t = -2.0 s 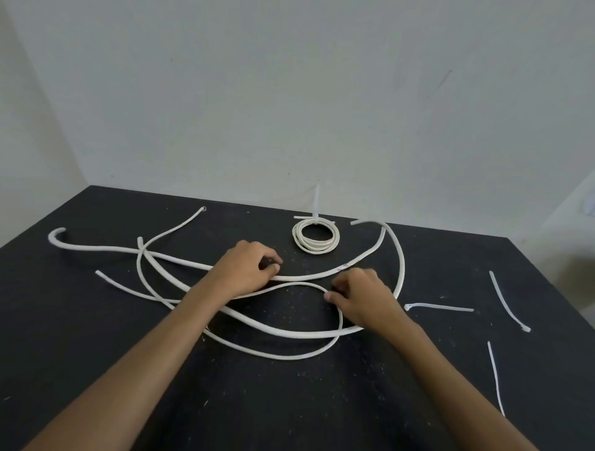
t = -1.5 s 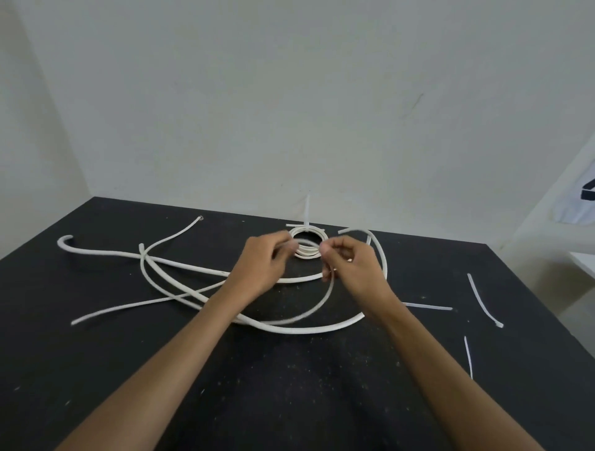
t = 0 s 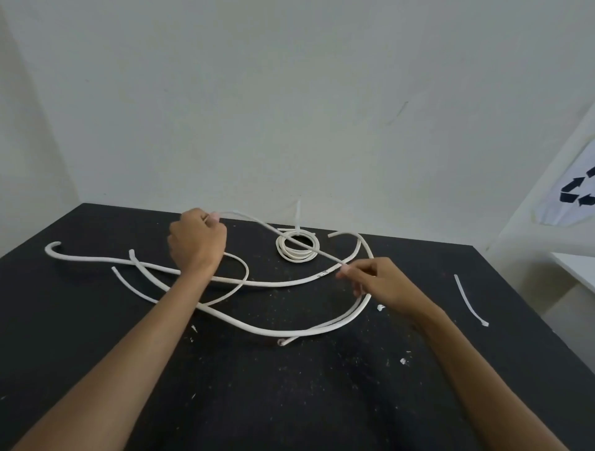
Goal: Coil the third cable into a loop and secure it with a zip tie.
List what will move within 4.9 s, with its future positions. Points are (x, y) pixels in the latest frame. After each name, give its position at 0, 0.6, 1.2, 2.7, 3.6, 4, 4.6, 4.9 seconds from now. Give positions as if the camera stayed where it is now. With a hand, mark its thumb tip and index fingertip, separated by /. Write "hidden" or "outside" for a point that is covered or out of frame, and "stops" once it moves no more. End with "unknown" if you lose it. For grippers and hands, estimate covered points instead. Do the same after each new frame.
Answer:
thin white cable: (256, 220) (273, 208) (261, 237) (322, 223) (361, 266) (351, 264) (344, 267) (349, 260)
left hand: (210, 216)/(214, 232) (258, 208)/(262, 230) (247, 234)/(245, 236) (276, 220)/(287, 223) (332, 271)/(338, 287) (329, 230)/(319, 231) (320, 217)/(316, 223) (333, 221)/(338, 231)
right hand: (344, 264)/(339, 280) (336, 218)/(332, 238) (413, 243)/(400, 248) (368, 211)/(364, 232) (375, 217)/(364, 238) (372, 228)/(372, 249) (367, 229)/(365, 248) (376, 222)/(377, 239)

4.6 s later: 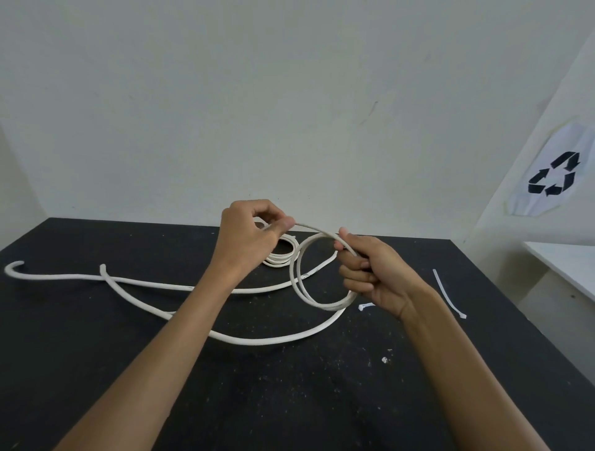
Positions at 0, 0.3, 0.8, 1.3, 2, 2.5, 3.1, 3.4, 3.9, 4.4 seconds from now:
thin white cable: (321, 270) (325, 262) (306, 261) (332, 240) (335, 250) (317, 297) (311, 291) (325, 299) (345, 300) (340, 300)
left hand: (292, 221)/(289, 227) (305, 225)/(311, 234) (284, 231)/(305, 223) (285, 224)/(292, 225) (304, 275)/(303, 291) (313, 255)/(301, 255) (306, 249)/(305, 268) (317, 254)/(328, 275) (325, 267)/(337, 281) (325, 264)/(326, 268)
right hand: (340, 230)/(339, 250) (349, 223)/(350, 241) (338, 245)/(320, 249) (363, 224)/(359, 228) (349, 224)/(334, 238) (322, 248)/(319, 272) (331, 256)/(317, 270) (343, 271)/(329, 276) (370, 280)/(351, 279) (368, 284)/(353, 283)

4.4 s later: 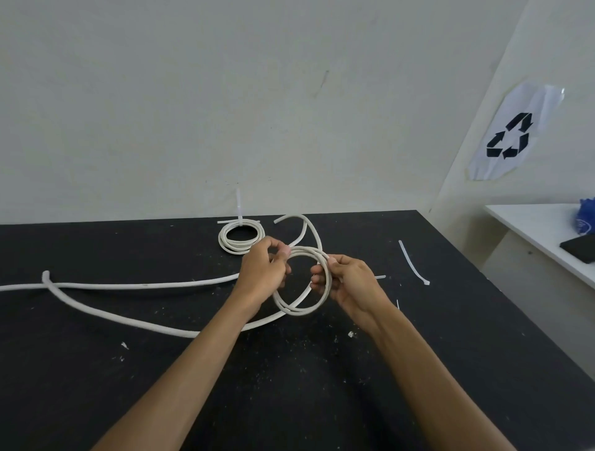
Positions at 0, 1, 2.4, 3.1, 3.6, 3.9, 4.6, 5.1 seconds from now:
thin white cable: (302, 281) (266, 266) (280, 249) (284, 261) (285, 260) (288, 252) (271, 260) (267, 253)
left hand: (284, 246)/(286, 250) (236, 239)/(245, 243) (254, 267)/(248, 253) (258, 240)/(280, 249) (267, 221)/(273, 235) (252, 227)/(270, 246) (265, 225)/(251, 243) (252, 225)/(245, 243)
right hand: (330, 262)/(314, 263) (297, 253)/(289, 268) (317, 227)/(296, 230) (301, 223)/(290, 246) (301, 226)/(283, 238) (310, 222)/(303, 237) (293, 252)/(287, 266) (291, 264)/(288, 249)

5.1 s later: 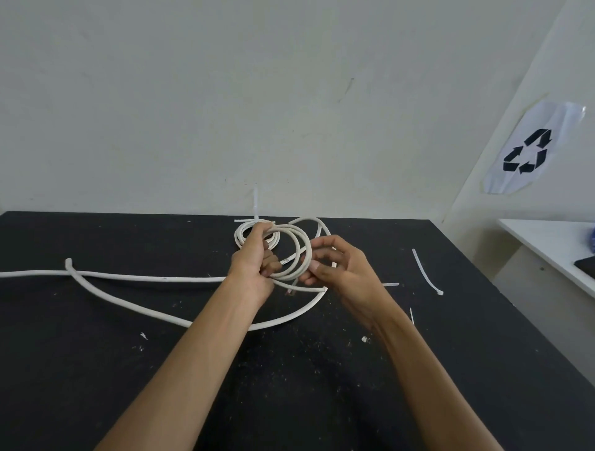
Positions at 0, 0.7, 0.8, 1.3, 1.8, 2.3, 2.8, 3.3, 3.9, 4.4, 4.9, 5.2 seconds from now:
thin white cable: (287, 254) (280, 249) (286, 251) (299, 259) (299, 287) (301, 286) (322, 295) (309, 287) (301, 280) (299, 266) (298, 268) (302, 276)
white zip tie: (390, 285) (390, 285) (390, 285) (390, 285) (390, 285) (390, 285) (377, 285) (371, 285) (365, 262) (344, 264) (320, 261) (314, 259)
left hand: (273, 226)/(267, 243) (264, 237)/(259, 255) (266, 237)/(262, 255) (276, 251)/(289, 250) (299, 248)/(303, 264) (294, 252)/(288, 260) (318, 258)/(316, 270) (301, 257)/(302, 265) (290, 253)/(294, 260) (282, 238)/(285, 250) (282, 243)/(288, 252) (295, 248)/(290, 259)
right hand: (311, 266)/(308, 251) (299, 266)/(303, 261) (305, 259)/(306, 262) (327, 253)/(314, 236) (321, 260)/(307, 248) (314, 263)/(310, 258) (334, 267)/(332, 255) (379, 287)/(367, 288) (351, 261)/(348, 267) (339, 271)/(343, 275) (328, 273)/(332, 283) (318, 268)/(321, 278)

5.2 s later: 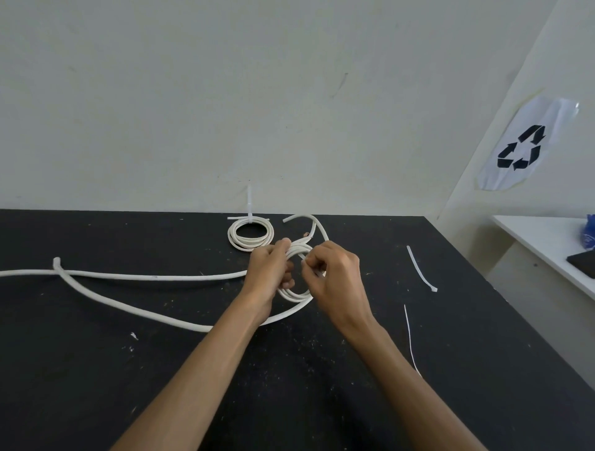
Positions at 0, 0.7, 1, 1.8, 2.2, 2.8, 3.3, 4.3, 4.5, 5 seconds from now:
thin white cable: (296, 273) (296, 279) (296, 282) (300, 285) (300, 286) (301, 286) (301, 293) (302, 284) (300, 286) (303, 290)
white zip tie: (302, 257) (290, 240) (300, 244) (310, 245) (309, 244) (314, 247) (312, 252) (306, 235) (304, 235) (309, 237)
left hand: (289, 245)/(283, 256) (288, 239)/(305, 242) (295, 240)/(310, 246) (306, 245)/(316, 256) (304, 244)/(317, 254) (306, 249)/(321, 255) (307, 250)/(318, 256) (299, 245)/(304, 253) (296, 246)/(298, 258) (300, 249)/(301, 261)
right hand: (311, 265)/(314, 276) (314, 253)/(307, 254) (313, 244)/(314, 248) (311, 252)/(314, 242) (311, 253)/(311, 241) (316, 252)/(311, 245) (315, 235)/(315, 240) (316, 212)/(316, 219) (315, 209)/(317, 219) (320, 202)/(321, 209)

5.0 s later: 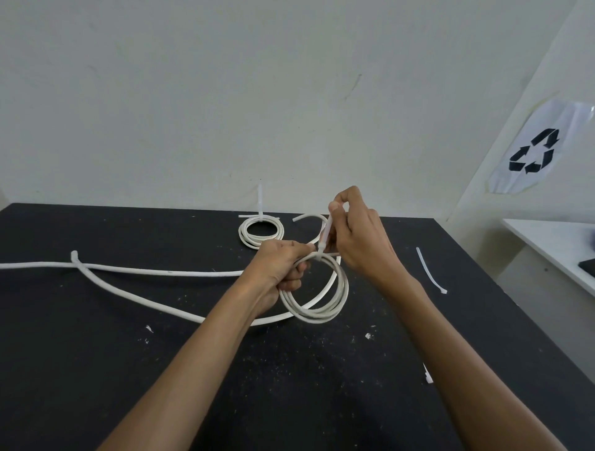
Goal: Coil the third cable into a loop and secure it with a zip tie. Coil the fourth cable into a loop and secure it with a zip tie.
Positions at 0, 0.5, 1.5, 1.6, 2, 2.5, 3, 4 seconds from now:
thin white cable: (315, 288) (311, 285) (315, 281) (315, 282) (305, 283) (270, 267) (255, 229) (259, 232)
white zip tie: (324, 235) (327, 236) (328, 224) (327, 225) (320, 226) (272, 213) (256, 199) (252, 200)
left hand: (313, 247)/(314, 260) (311, 241)/(315, 253) (320, 237)/(330, 242) (319, 237)/(329, 244) (310, 238)/(319, 245) (266, 231)/(272, 235) (231, 274)/(223, 251) (225, 272)/(229, 255)
right hand: (334, 201)/(335, 209) (338, 204)/(337, 211) (337, 192)/(338, 202) (337, 192)/(338, 203) (331, 195)/(328, 205) (293, 266)/(291, 272) (276, 225)/(275, 234) (322, 240)/(326, 228)

